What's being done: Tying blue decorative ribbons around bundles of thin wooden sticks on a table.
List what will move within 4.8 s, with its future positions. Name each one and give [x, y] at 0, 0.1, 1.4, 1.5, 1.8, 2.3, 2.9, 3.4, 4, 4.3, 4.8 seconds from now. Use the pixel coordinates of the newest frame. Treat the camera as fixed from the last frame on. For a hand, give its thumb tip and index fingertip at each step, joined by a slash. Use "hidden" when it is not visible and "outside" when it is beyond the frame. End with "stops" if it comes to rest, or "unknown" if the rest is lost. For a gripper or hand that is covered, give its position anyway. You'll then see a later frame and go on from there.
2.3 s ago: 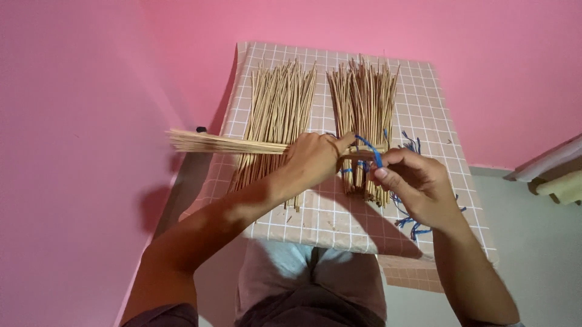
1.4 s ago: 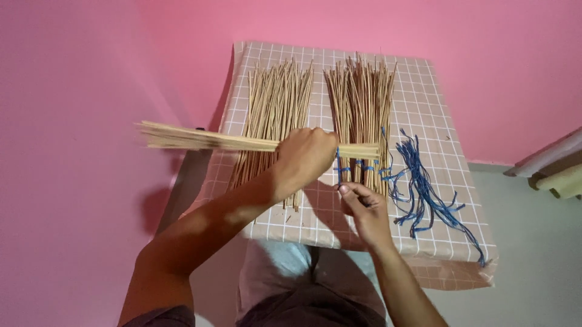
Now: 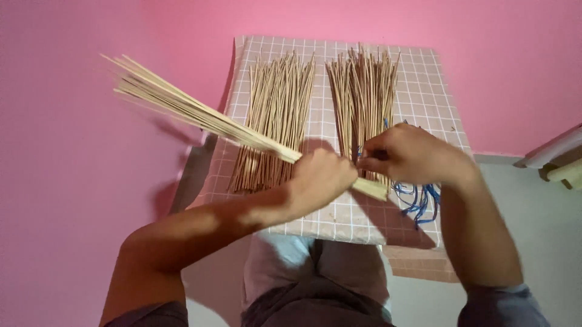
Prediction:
bundle of thin wooden sticks: [255, 139] [254, 132] [351, 151] [346, 157] [342, 160] [338, 165] stops
blue ribbon: [357, 162] [358, 154] [359, 171] [356, 177] [351, 181] [347, 192] [347, 189] [344, 199] stops
left hand: [332, 172]/[333, 172] [336, 163]/[335, 159] [354, 165]/[348, 144] [350, 172]/[356, 165] [344, 180]/[350, 175] [346, 191]/[347, 192] [352, 200]/[346, 197] [346, 188]/[347, 194] [346, 193]/[345, 196] [347, 192]/[343, 196] [349, 193]/[349, 191]
right hand: [364, 165]/[366, 169] [366, 156]/[371, 162] [376, 172]/[375, 161] [368, 178]/[371, 163] [361, 181]/[360, 173] [353, 191]/[350, 183] [356, 190]/[355, 181] [352, 195]/[349, 188] [354, 205]/[348, 195] [350, 201]/[350, 192] [350, 198]/[352, 192]

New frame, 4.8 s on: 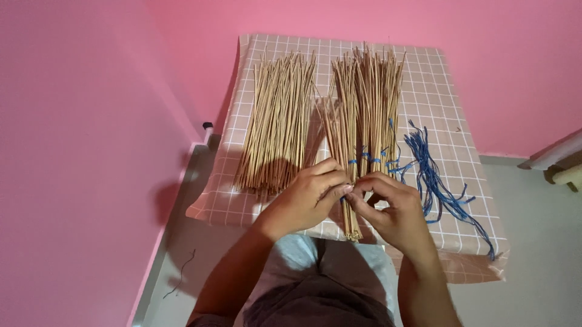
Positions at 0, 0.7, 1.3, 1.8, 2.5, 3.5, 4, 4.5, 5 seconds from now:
left hand: [350, 191]/[351, 189] [351, 195]/[351, 191] [350, 197]/[350, 191] [348, 191]/[350, 187] [346, 188]/[342, 189] [343, 191]/[337, 191] [337, 198]/[334, 196] [335, 194]/[333, 195] [338, 202]/[336, 197]
right hand: [351, 196]/[353, 190] [350, 201]/[359, 194] [356, 197]/[354, 185] [355, 192]/[354, 182] [359, 182]/[352, 176] [350, 191]/[347, 184] [350, 206]/[345, 197] [345, 195]/[344, 189] [351, 209]/[349, 200]

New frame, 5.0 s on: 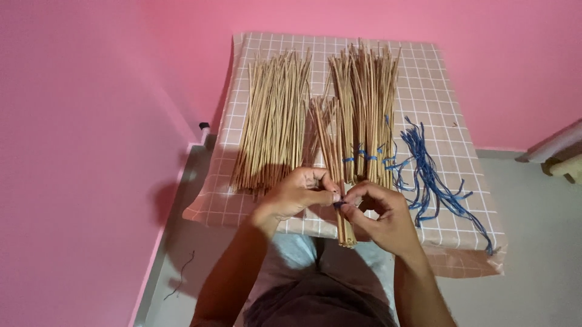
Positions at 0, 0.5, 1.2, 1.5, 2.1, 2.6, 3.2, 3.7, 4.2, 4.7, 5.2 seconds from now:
bundle of thin wooden sticks: [335, 169] [335, 166] [330, 164] [336, 169] [364, 110] [363, 118] hidden hidden hidden hidden hidden
blue ribbon: [339, 204] [341, 196] [333, 193] [340, 206] [363, 147] hidden hidden hidden hidden hidden hidden
bunch of loose wooden sticks: hidden hidden hidden hidden hidden hidden [309, 127] [307, 128] [324, 116] [358, 45] [376, 73]
left hand: [335, 201]/[333, 197] [340, 200]/[337, 193] [325, 197]/[324, 193] [332, 208]/[332, 205] [321, 220]/[318, 201] [301, 180]/[298, 174] [291, 192]/[287, 183] [288, 192]/[285, 183] [288, 191]/[283, 182] [290, 194]/[285, 184] [291, 193]/[289, 184]
right hand: [348, 208]/[346, 199] [349, 198]/[346, 200] [346, 193]/[342, 193] [341, 196]/[340, 187] [352, 150]/[360, 124] [313, 145]/[329, 146] [301, 129]/[308, 133] [300, 123]/[308, 130] [307, 107]/[323, 113] [317, 91]/[319, 104] [316, 134]/[316, 143]

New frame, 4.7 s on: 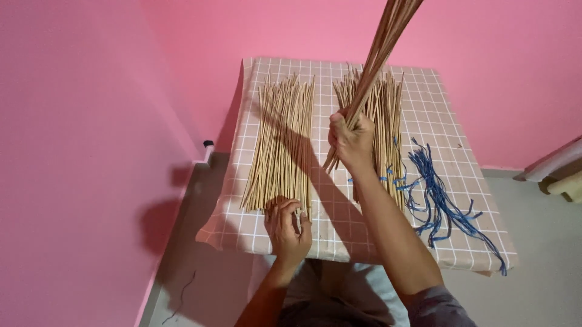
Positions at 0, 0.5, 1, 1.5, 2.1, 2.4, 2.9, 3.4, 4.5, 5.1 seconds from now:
bunch of loose wooden sticks: [371, 73] [385, 98] [380, 103] [349, 100] [317, 120] [326, 124] [319, 124] [304, 125] [321, 123] [313, 125]
left hand: [302, 215]/[299, 205] [305, 214]/[303, 204] [303, 214]/[302, 205] [319, 208]/[312, 188] [330, 209]/[332, 194] [327, 203]/[329, 193] [328, 195]/[329, 204] [321, 194]/[327, 188] [333, 195]/[333, 191] [330, 194]/[332, 186]
right hand: [331, 115]/[332, 126] [326, 155]/[326, 163] [326, 164]/[323, 162] [322, 166]/[320, 182] [312, 180]/[311, 198] [324, 179]/[329, 175] [338, 179]/[334, 182] [344, 174]/[338, 178] [341, 172]/[336, 175] [361, 159]/[355, 167]

